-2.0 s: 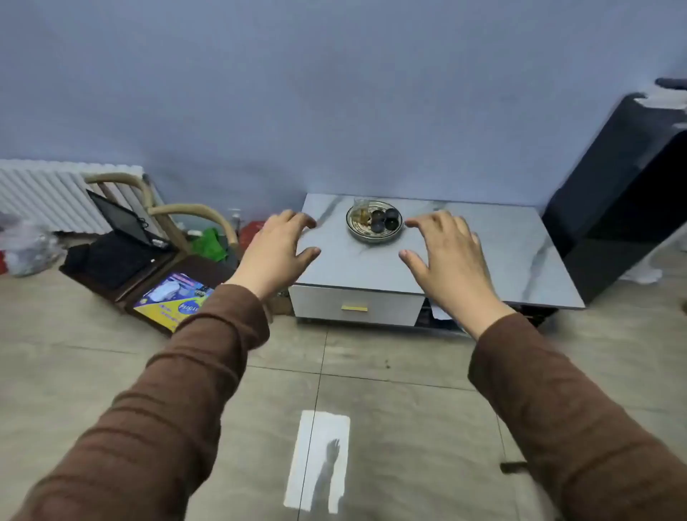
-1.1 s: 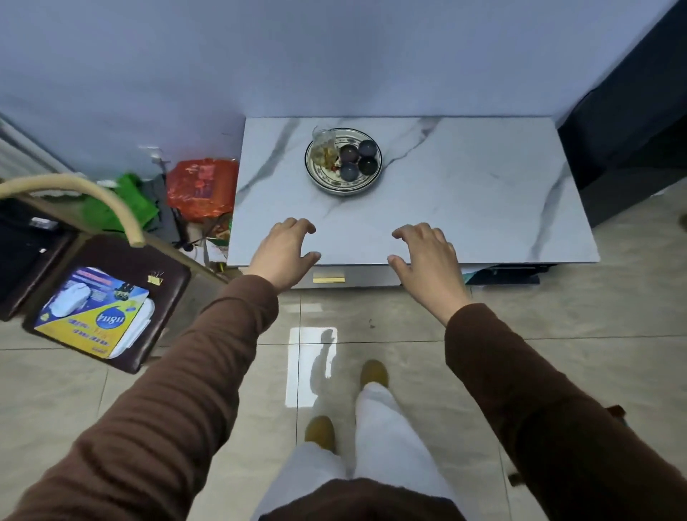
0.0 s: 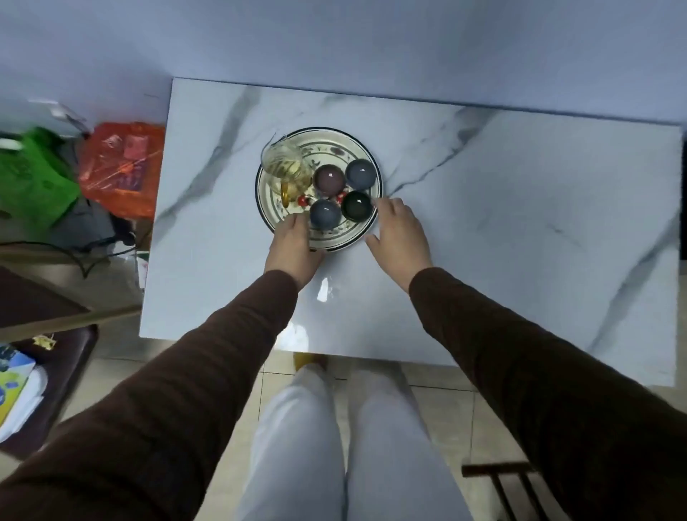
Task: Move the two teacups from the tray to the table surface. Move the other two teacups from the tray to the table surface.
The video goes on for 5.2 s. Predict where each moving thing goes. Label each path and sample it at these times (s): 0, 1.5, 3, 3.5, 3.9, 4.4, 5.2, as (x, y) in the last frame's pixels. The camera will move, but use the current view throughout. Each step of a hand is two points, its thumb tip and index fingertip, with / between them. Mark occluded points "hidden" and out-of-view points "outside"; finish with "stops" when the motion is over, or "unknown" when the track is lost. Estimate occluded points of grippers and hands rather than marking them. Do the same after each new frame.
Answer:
gray-blue teacup: (324, 214) (479, 297) (571, 230) (570, 224) stops
dark green teacup: (356, 206) (535, 315) (616, 228) (612, 223) stops
left hand: (322, 252)/(307, 216) (489, 317)/(475, 284) (572, 246)/(568, 219) (573, 240)/(570, 212) (571, 249)/(563, 214) (480, 287)/(468, 254) (350, 254)/(327, 222)
right hand: (369, 235)/(377, 205) (521, 326)/(552, 309) (609, 240)/(627, 217) (608, 234)/(625, 211) (618, 238)/(635, 209) (539, 266)/(541, 241) (391, 238)/(401, 209)

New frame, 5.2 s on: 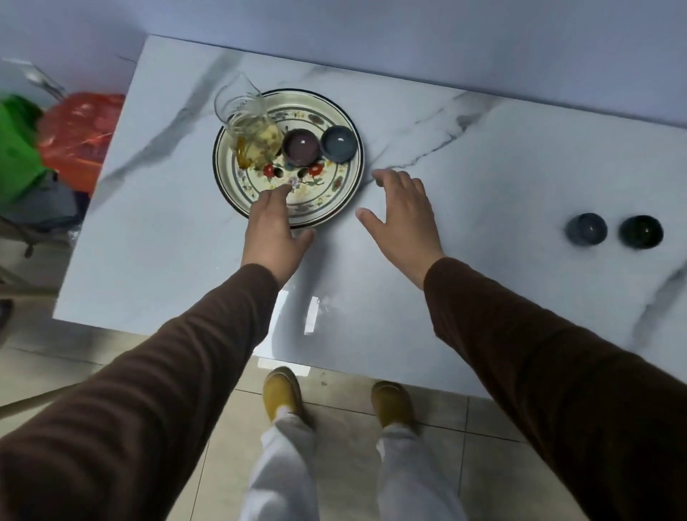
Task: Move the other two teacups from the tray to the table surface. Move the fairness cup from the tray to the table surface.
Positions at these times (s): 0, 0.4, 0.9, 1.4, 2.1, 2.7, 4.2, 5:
mauve teacup: (301, 147) (301, 147) (301, 147) (299, 145) (396, 195) (536, 287) (586, 285) (586, 285)
blue teacup: (338, 144) (338, 144) (337, 144) (354, 141) (453, 218) (591, 301) (634, 282) (635, 282)
left hand: (310, 228)/(285, 186) (315, 179)/(271, 153) (316, 156)/(275, 146) (322, 147)/(278, 146) (408, 217)/(383, 181) (550, 314)/(528, 271) (602, 309)/(575, 264) (347, 302)/(332, 264)
right hand: (361, 208)/(377, 175) (339, 173)/(356, 133) (328, 165)/(336, 120) (341, 159)/(356, 123) (430, 232)/(464, 201) (577, 316)/(610, 285) (626, 303)/(653, 269) (426, 291)/(427, 255)

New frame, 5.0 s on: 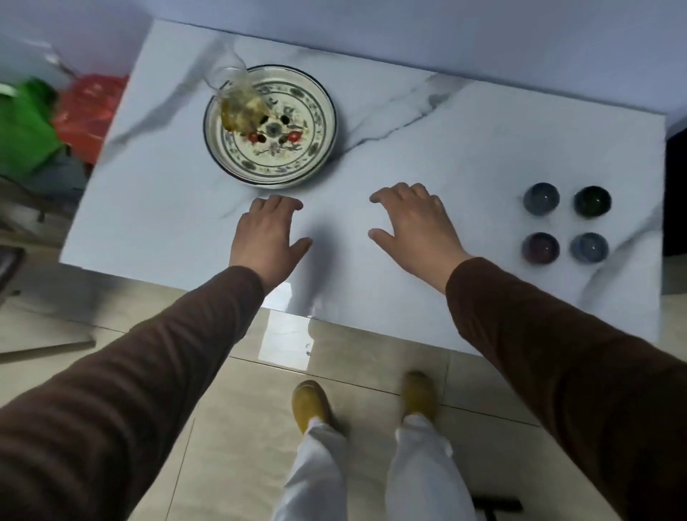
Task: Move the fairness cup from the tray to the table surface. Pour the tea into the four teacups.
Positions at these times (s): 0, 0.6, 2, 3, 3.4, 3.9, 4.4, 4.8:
glass fairness pitcher: (237, 101) (237, 101) (282, 110) (510, 239) (568, 233) (622, 233) (623, 181) (605, 166)
left hand: (308, 239)/(296, 207) (192, 175)/(187, 145) (212, 123)/(217, 102) (449, 260)/(453, 239) (510, 253)/(509, 232) (560, 259)/(554, 230) (555, 221)/(537, 190) (544, 214)/(527, 180)
right hand: (375, 228)/(377, 198) (242, 150)/(251, 132) (262, 112)/(247, 119) (547, 275)/(530, 291) (620, 269)/(614, 281) outside outside (673, 169)/(659, 177)

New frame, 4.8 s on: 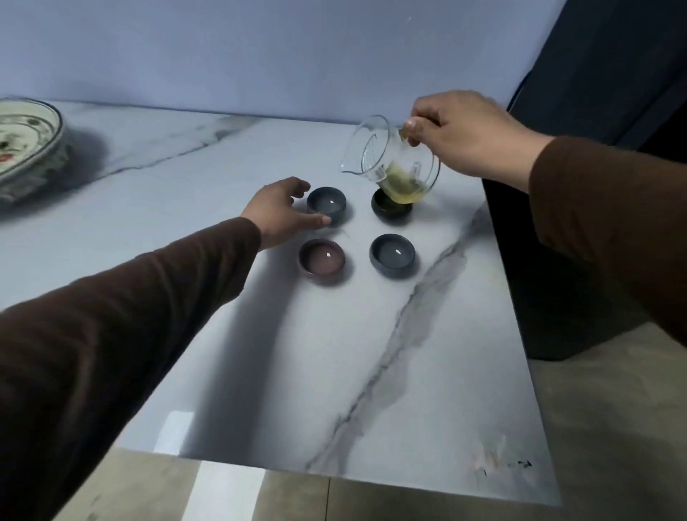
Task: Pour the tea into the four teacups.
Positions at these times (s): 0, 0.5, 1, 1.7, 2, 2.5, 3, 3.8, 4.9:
glass fairness pitcher: (392, 161) (383, 162) (380, 161) (369, 161) (364, 156) (360, 151) (359, 147) (376, 188) (350, 218)
left hand: (327, 219)/(308, 187) (337, 220)/(317, 185) (335, 219)/(320, 190) (336, 220)/(318, 188) (335, 218)/(318, 189) (336, 218)/(320, 189) (336, 217)/(320, 188) (328, 264)/(305, 221) (331, 280)/(311, 242)
right hand: (410, 112)/(411, 134) (383, 113)/(386, 123) (367, 120)/(382, 124) (345, 136)/(368, 130) (339, 133)/(361, 123) (334, 130)/(357, 118) (334, 128)/(356, 115) (369, 146)/(397, 157) (329, 198)/(346, 183)

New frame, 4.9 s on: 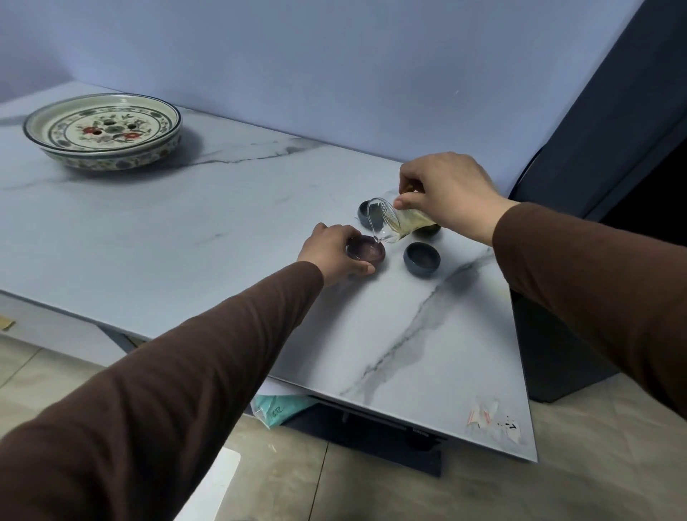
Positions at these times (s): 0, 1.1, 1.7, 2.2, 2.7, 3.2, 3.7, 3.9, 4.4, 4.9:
glass fairness pitcher: (404, 215) (409, 205) (453, 202) (491, 188) (477, 190) (467, 184) (463, 179) (463, 178) (475, 194) (485, 208)
left hand: (373, 267)/(360, 237) (374, 268)/(359, 237) (388, 245)/(370, 204) (432, 230)/(418, 198) (430, 234)/(418, 214) (430, 234)/(419, 213) (430, 233)/(418, 212) (429, 233)/(417, 213) (430, 234)/(417, 213) (429, 232)/(420, 208)
right hand: (392, 197)/(406, 190) (399, 186)/(412, 178) (463, 172)/(474, 182) (490, 163)/(504, 169) (469, 172)/(480, 171) (461, 166)/(472, 162) (458, 161)/(469, 157) (457, 161)/(467, 155) (473, 173)/(484, 176) (489, 179)/(503, 190)

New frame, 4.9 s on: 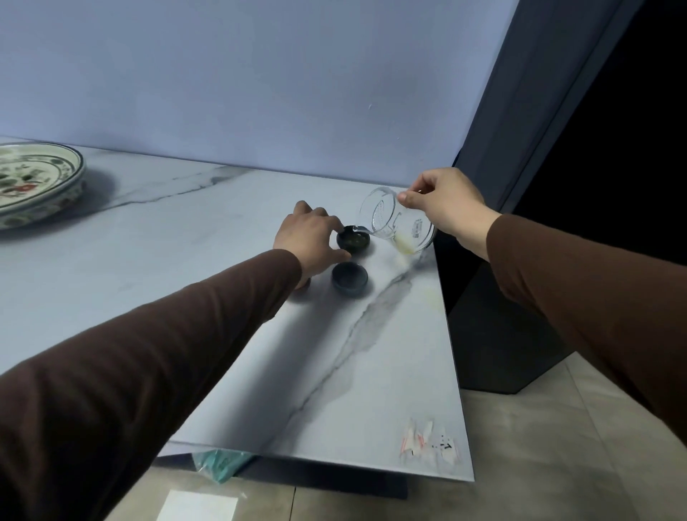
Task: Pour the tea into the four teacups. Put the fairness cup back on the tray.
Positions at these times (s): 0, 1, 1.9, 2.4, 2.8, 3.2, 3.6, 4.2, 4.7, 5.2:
glass fairness pitcher: (397, 221) (369, 240) (366, 229) (367, 227) (369, 227) (373, 229) (397, 248) (355, 234) (300, 208) (214, 134)
left hand: (350, 252)/(341, 227) (354, 293)/(341, 267) (353, 292)/(343, 264) (354, 293)/(341, 267) (354, 294)/(341, 265) (353, 293)/(340, 265) (353, 293)/(339, 263) (305, 258)/(302, 243) (256, 236)/(255, 231) (171, 181)/(174, 187)
right hand: (395, 192)/(411, 202) (362, 234)/(374, 226) (370, 248)/(379, 242) (370, 244)/(380, 238) (371, 246)/(382, 240) (372, 247)/(383, 238) (399, 224)/(415, 234) (380, 197)/(388, 217) (327, 178)/(331, 198) (253, 117)/(261, 141)

